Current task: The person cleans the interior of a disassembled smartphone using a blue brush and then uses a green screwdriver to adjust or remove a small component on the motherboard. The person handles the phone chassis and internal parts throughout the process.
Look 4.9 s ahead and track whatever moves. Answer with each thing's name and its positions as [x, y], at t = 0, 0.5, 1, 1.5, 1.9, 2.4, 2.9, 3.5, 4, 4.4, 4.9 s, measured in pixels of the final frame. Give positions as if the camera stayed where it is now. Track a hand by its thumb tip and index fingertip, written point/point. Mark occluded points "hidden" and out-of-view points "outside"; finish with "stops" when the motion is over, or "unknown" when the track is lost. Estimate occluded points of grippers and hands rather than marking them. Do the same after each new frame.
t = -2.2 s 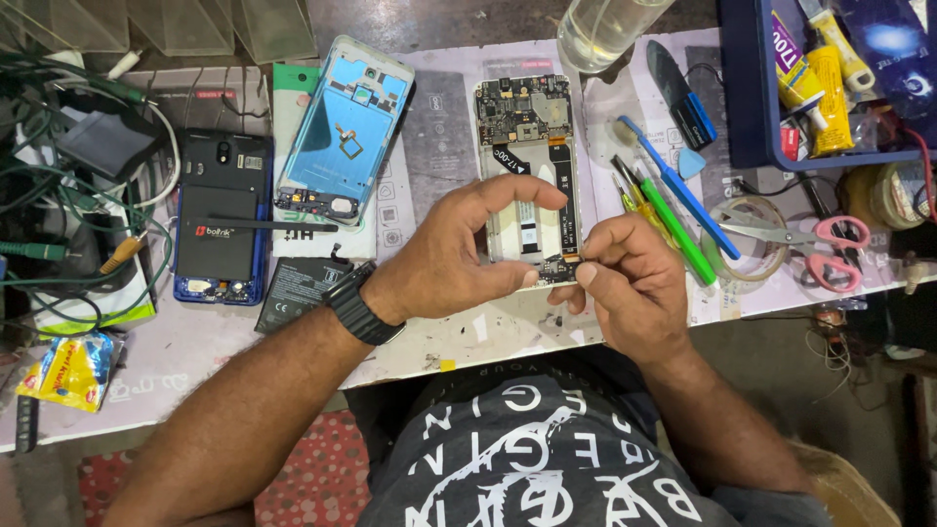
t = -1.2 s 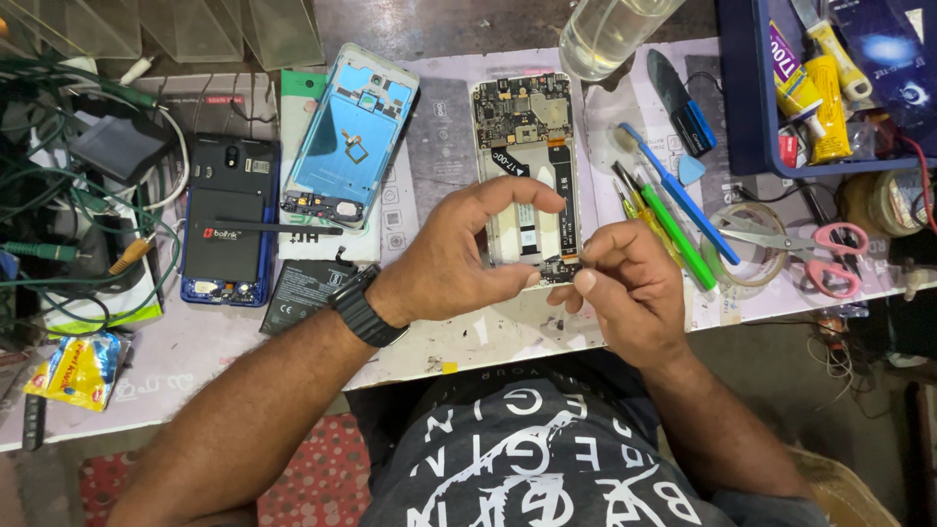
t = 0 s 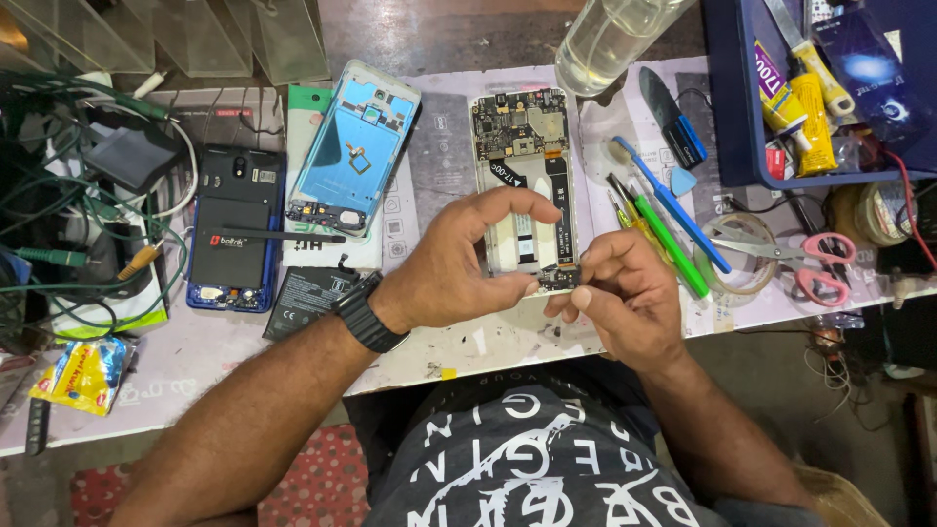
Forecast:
opened white smartphone chassis with exposed motherboard: [524, 190] [524, 191] [526, 195] [521, 186] [517, 182] [529, 180] [536, 179] [541, 176] [539, 178] [536, 169] [543, 169]
left hand: [524, 284]/[548, 218] [522, 282]/[547, 217] [519, 284]/[547, 217] [523, 279]/[544, 214] [526, 277]/[542, 207] [534, 284]/[549, 218] [542, 279]/[561, 213] [558, 283]/[572, 212] [539, 283]/[566, 213] [536, 277]/[564, 209] [517, 262]/[561, 206]
right hand: [583, 294]/[592, 263] [576, 296]/[585, 266] [574, 297]/[582, 268] [572, 291]/[584, 262] [564, 295]/[596, 248] [567, 301]/[612, 264] [573, 292]/[604, 256] [581, 292]/[606, 259] [583, 295]/[604, 261] [581, 289]/[604, 257] [585, 284]/[609, 254]

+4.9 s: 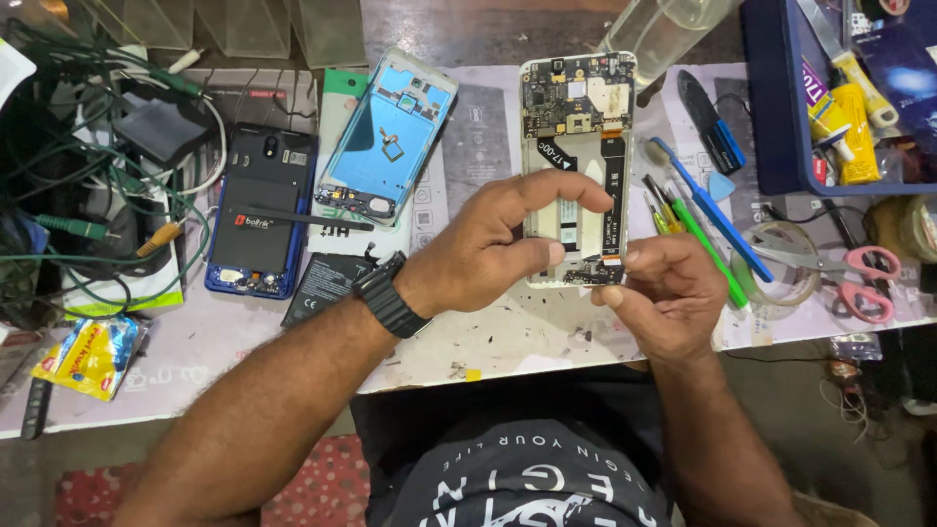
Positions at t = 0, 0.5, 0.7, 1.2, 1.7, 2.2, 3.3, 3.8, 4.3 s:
left hand: [552, 258]/[599, 203] [547, 256]/[595, 206] [551, 255]/[591, 219] [548, 256]/[592, 219] [551, 263]/[591, 219] [551, 265]/[591, 221] [563, 272]/[589, 222] stops

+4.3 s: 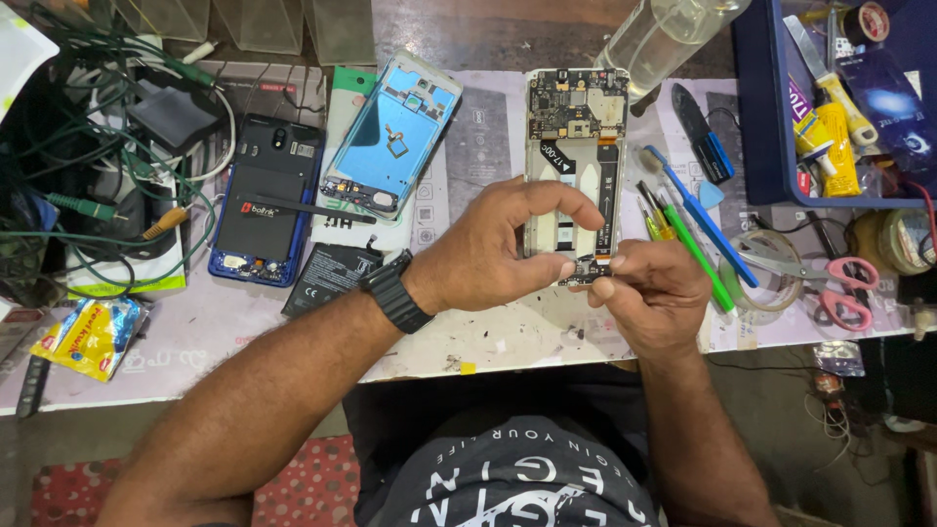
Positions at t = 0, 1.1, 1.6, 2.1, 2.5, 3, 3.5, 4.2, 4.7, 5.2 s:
right hand: [601, 283]/[623, 263] [601, 285]/[620, 269] [597, 287]/[617, 269] [592, 291]/[615, 266] [591, 290]/[612, 270] [596, 288]/[624, 254] [592, 279]/[621, 241] [590, 278]/[619, 237] [612, 282]/[622, 241] [599, 268]/[616, 231]

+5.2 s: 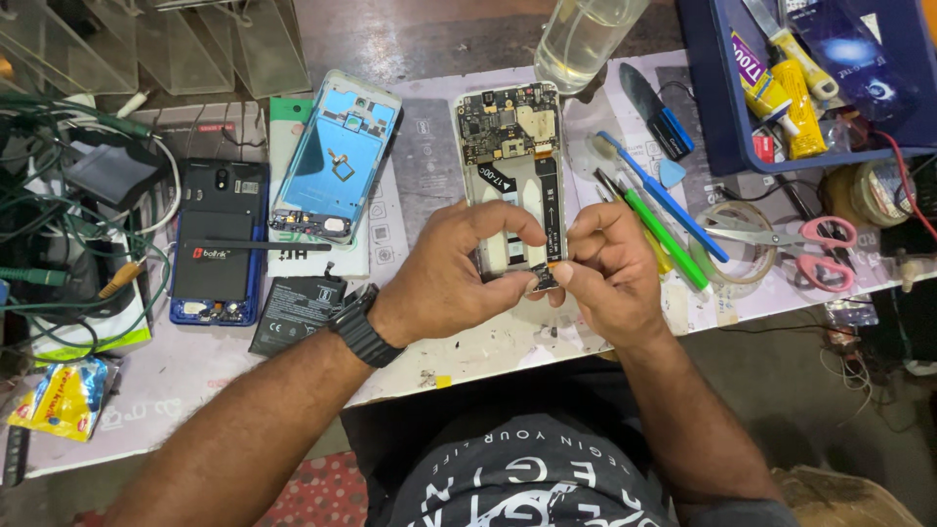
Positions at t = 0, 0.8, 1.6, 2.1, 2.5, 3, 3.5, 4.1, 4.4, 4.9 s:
opened white smartphone chassis with exposed motherboard: [514, 187] [508, 186] [493, 168] [491, 153] [485, 160] [478, 155] [496, 178] [505, 197] [495, 203] [497, 203]
left hand: [529, 281]/[531, 242] [525, 280]/[528, 241] [528, 257]/[525, 218] [536, 256]/[528, 201] [522, 250]/[521, 200] [513, 242]/[507, 201] [515, 260]/[515, 223] [484, 255]/[487, 202] [485, 296]/[499, 276] [484, 294]/[499, 280]
right hand: [564, 268]/[577, 228] [561, 266]/[575, 236] [552, 266]/[548, 225] [560, 233]/[553, 223] [562, 232]/[562, 231] [542, 238]/[537, 232] [596, 241]/[599, 201] [544, 245]/[561, 205] [534, 250]/[551, 212] [532, 257]/[544, 226]

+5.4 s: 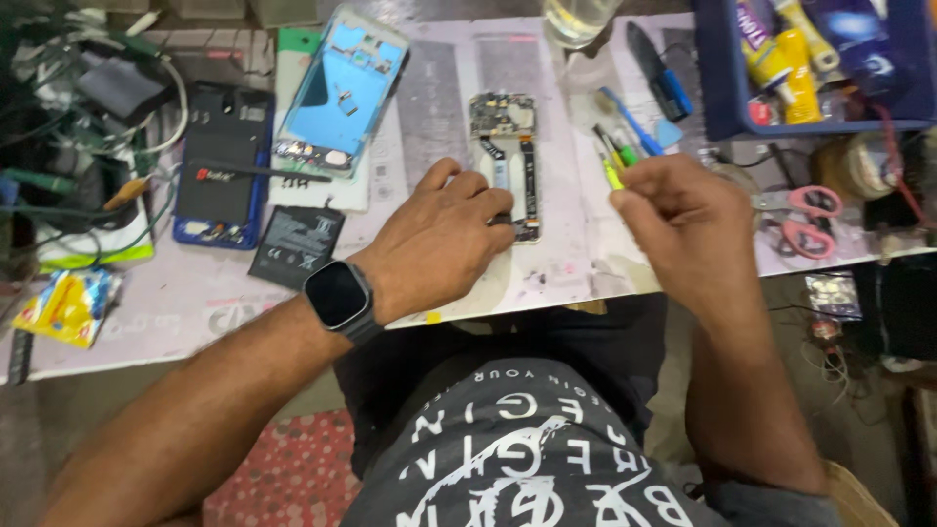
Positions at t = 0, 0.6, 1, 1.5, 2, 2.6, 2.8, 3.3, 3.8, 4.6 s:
opened white smartphone chassis with exposed motherboard: [504, 167] [506, 172] [505, 187] stops
metallic green precision screwdriver: [612, 174] [612, 174] [619, 191] [607, 226] [628, 219] [487, 260] [476, 254] [454, 253] [429, 248] [510, 191]
left hand: [487, 251]/[494, 245] [492, 249]/[491, 247] [501, 244]/[501, 249] [504, 256]/[503, 257] [505, 258]/[500, 259] [395, 199]/[398, 182] [391, 198]/[389, 191] [373, 174]/[379, 150] [385, 175]/[379, 156] [444, 248]/[441, 230]
right hand: [621, 198]/[628, 184] [630, 229]/[642, 214] [615, 245]/[615, 216] [613, 268]/[601, 240] [651, 219]/[663, 207] [545, 247]/[570, 218] [535, 241]/[560, 215] [517, 242]/[545, 216] [491, 237]/[511, 205] [571, 171]/[626, 153]

